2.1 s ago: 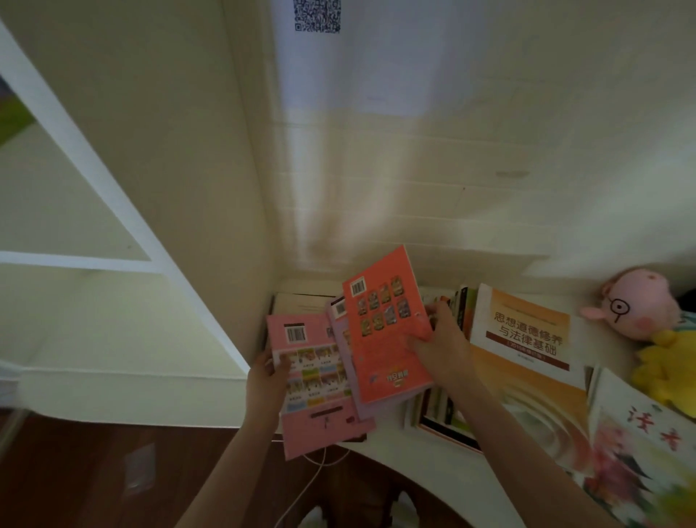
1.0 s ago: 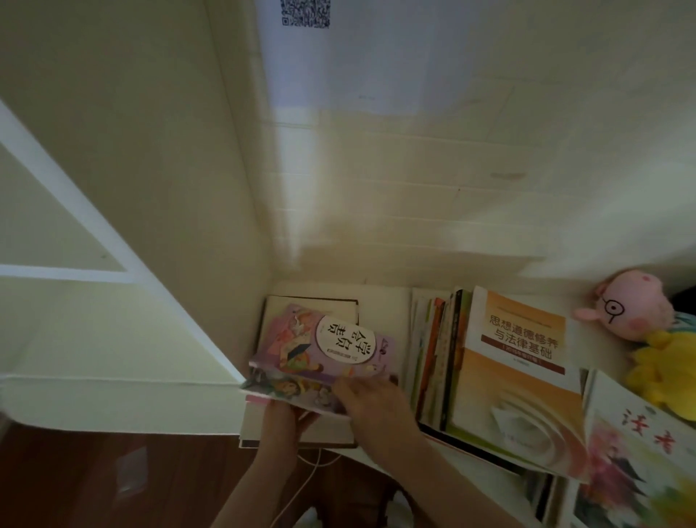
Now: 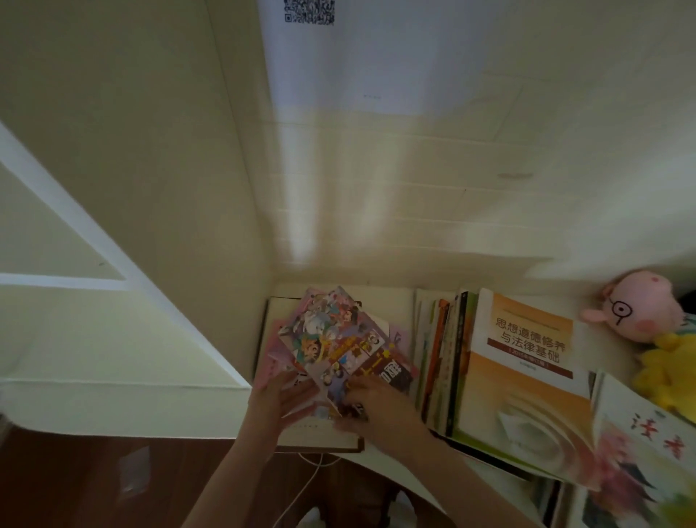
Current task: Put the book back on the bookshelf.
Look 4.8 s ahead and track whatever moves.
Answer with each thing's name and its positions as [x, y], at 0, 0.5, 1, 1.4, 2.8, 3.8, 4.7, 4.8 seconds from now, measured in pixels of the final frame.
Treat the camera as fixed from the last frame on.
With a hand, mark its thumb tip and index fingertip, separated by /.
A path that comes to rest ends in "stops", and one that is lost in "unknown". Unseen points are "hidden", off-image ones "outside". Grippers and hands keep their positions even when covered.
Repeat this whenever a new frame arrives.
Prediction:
cartoon encyclopedia book with orange back: [344, 351] [343, 355] [342, 348] [354, 350] [357, 384] [350, 347] [362, 348] [367, 354]
pink children's book: [281, 365] [310, 396] [326, 406] [360, 405] [280, 366] hidden hidden hidden
left hand: [290, 373]/[303, 373] [297, 358]/[300, 347] [292, 387]/[288, 355] [323, 333]/[300, 302] [315, 388]/[297, 396] [321, 382]/[308, 346] [321, 345]/[317, 310] [325, 360]/[330, 331]
right hand: [337, 410]/[341, 393] [375, 367]/[410, 329] [374, 352]/[377, 319] [380, 294]/[346, 292] [364, 359]/[358, 345] [345, 364]/[367, 322] [396, 358]/[419, 305] [407, 371]/[415, 322]

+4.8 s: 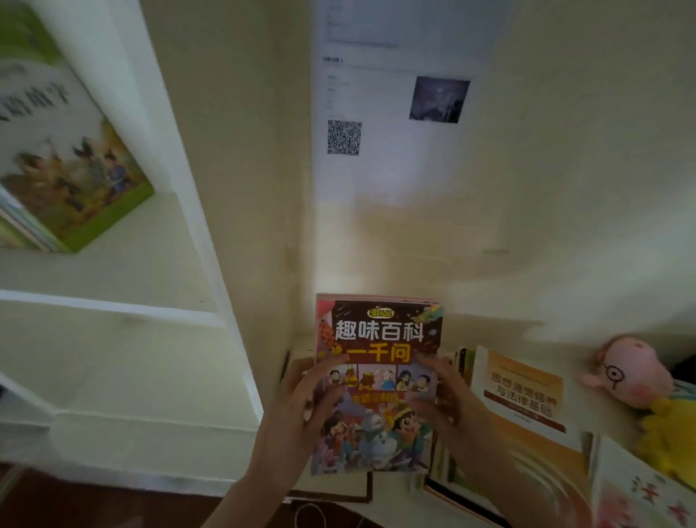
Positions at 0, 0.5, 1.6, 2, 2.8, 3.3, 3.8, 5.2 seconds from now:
cartoon encyclopedia book with orange back: [376, 383] [266, 382] [50, 146] [57, 133] [79, 172] hidden hidden hidden
books with cream cover on top: [332, 487] [332, 487] [332, 487] [332, 487] [332, 487] [323, 417] [326, 429] [544, 446]
left hand: [344, 387]/[349, 360] [239, 434]/[196, 349] [80, 179]/outside [88, 177]/outside [345, 423]/[374, 420] [311, 461]/[291, 419] [310, 452]/[274, 417] [487, 409]/[466, 389]
right hand: [407, 399]/[412, 358] [338, 397]/[332, 336] [76, 245]/[111, 170] [77, 242]/[114, 177] [367, 430]/[375, 381] [336, 465]/[378, 444] [345, 472]/[379, 455] [574, 509]/[584, 481]

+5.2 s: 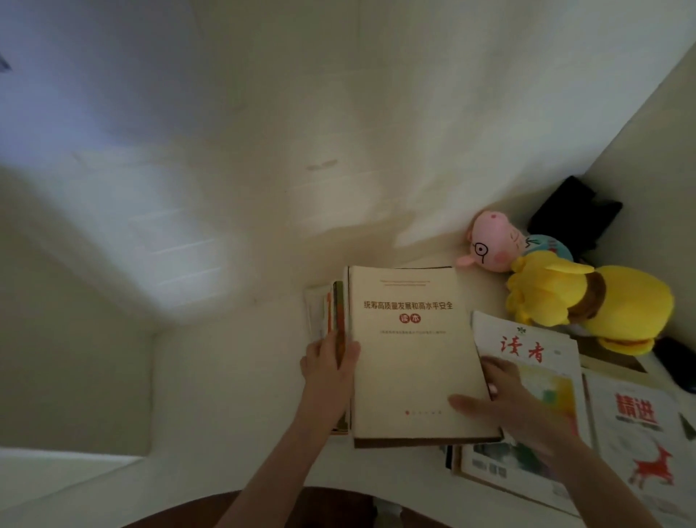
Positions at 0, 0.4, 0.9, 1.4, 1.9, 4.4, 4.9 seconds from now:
books with cream cover on top: [415, 354] [413, 351] [420, 349] [418, 346] [409, 346] [405, 368] [340, 373]
book stack with orange and white textbook: [339, 321] [336, 347] [334, 346] [331, 346] [330, 338] [326, 370] hidden
left hand: [355, 341]/[338, 326] [337, 353]/[330, 326] [343, 372]/[327, 341] [339, 372]/[324, 346] [349, 348]/[334, 319] [328, 318]/[334, 354] unknown
right hand: [446, 402]/[456, 369] [444, 355]/[447, 339] [454, 363]/[448, 350] [439, 360]/[444, 351] [453, 360]/[446, 344] unknown

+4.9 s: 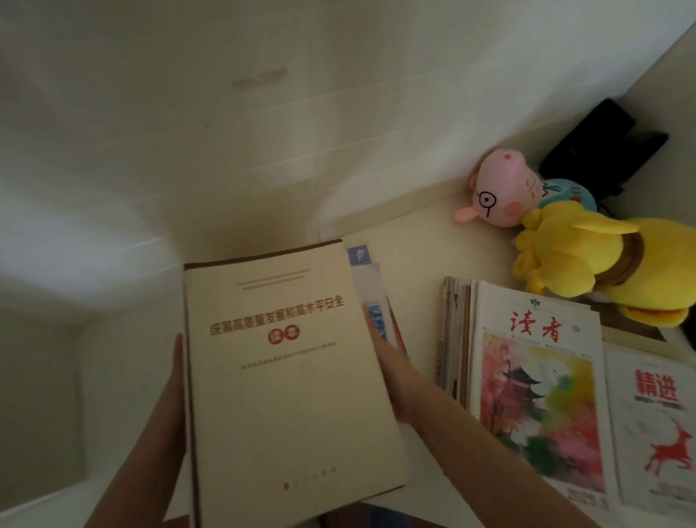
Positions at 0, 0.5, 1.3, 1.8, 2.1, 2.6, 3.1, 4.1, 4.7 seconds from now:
books with cream cover on top: [310, 373] [210, 392] [138, 406] [122, 410] [247, 344] stops
book stack with orange and white textbook: hidden hidden [247, 350] [243, 371] [248, 361] stops
magazines with blue cyclist cover: [373, 310] [373, 310] [373, 310] [373, 310] [373, 310] [340, 345] [345, 340] [530, 399] [522, 399]

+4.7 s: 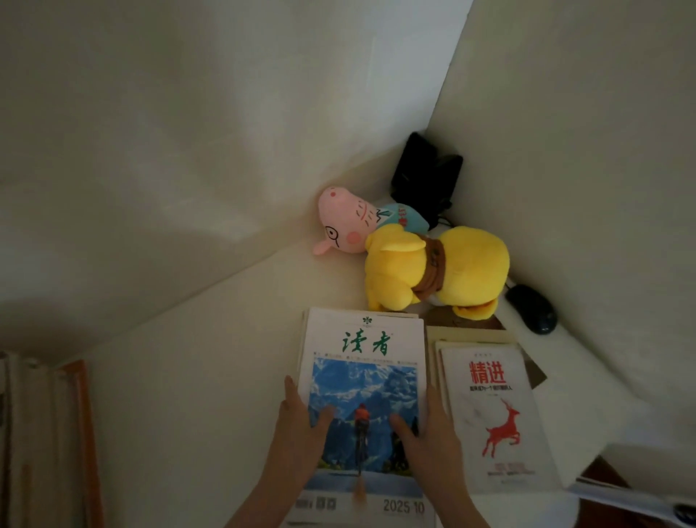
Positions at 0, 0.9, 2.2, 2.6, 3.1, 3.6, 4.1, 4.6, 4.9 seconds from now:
magazines with blue cyclist cover: [364, 416] [364, 419] [390, 369] [376, 360] [207, 416] stops
white books with dark photo cover: hidden hidden [355, 480] [355, 480] [355, 480] [355, 480] [355, 415] [369, 417] [380, 415]
left hand: [332, 397]/[285, 371] [331, 413]/[302, 379] [342, 393]/[322, 340] [340, 353]/[308, 312] [189, 390]/[161, 379] [224, 358]/[210, 325] [324, 396]/[312, 375] [340, 407]/[310, 364] [360, 394]/[333, 367]
right hand: [391, 405]/[437, 378] [385, 409]/[416, 395] [409, 392]/[432, 349] [405, 374]/[430, 327] [238, 388]/[264, 367] [279, 369]/[317, 320] [376, 397]/[418, 362] [382, 409]/[424, 369] [385, 409]/[421, 369]

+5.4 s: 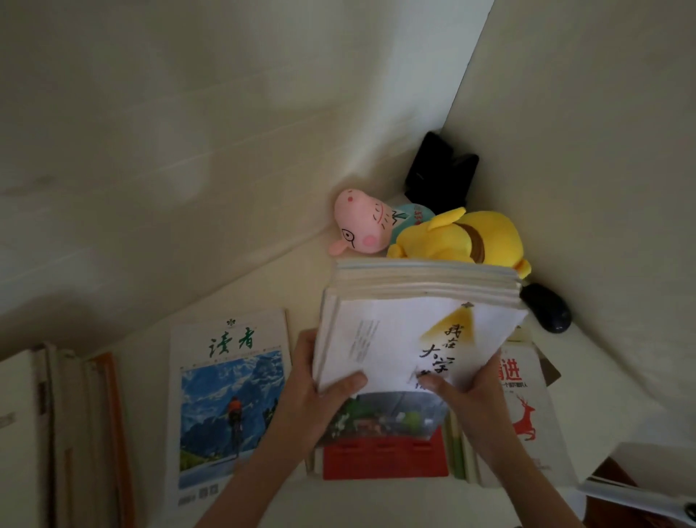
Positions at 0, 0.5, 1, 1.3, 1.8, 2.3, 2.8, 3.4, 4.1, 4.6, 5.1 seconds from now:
white books with dark photo cover: [408, 354] [409, 361] [314, 364] [237, 414] [226, 409] stops
red essay books: [384, 455] [384, 455] [384, 455] [384, 455] [384, 455] [384, 455] [384, 455] [388, 395] [392, 391] [379, 385] [384, 375]
left hand: [361, 383]/[338, 344] [343, 379]/[332, 341] [280, 337]/[264, 309] [205, 395]/[194, 379] [193, 370]/[160, 371] [195, 370]/[186, 379] [312, 359]/[299, 325] [349, 392]/[325, 384] [395, 409]/[376, 370] [368, 383]/[350, 358] [362, 374]/[335, 347]
right hand: [413, 389]/[449, 338] [420, 385]/[415, 373] [357, 356]/[374, 312] [269, 388]/[288, 356] [258, 388]/[289, 361] [265, 390]/[287, 372] [389, 371]/[418, 350] [408, 397]/[422, 376] [425, 402]/[432, 389] [419, 397]/[424, 383] [411, 391]/[424, 372]

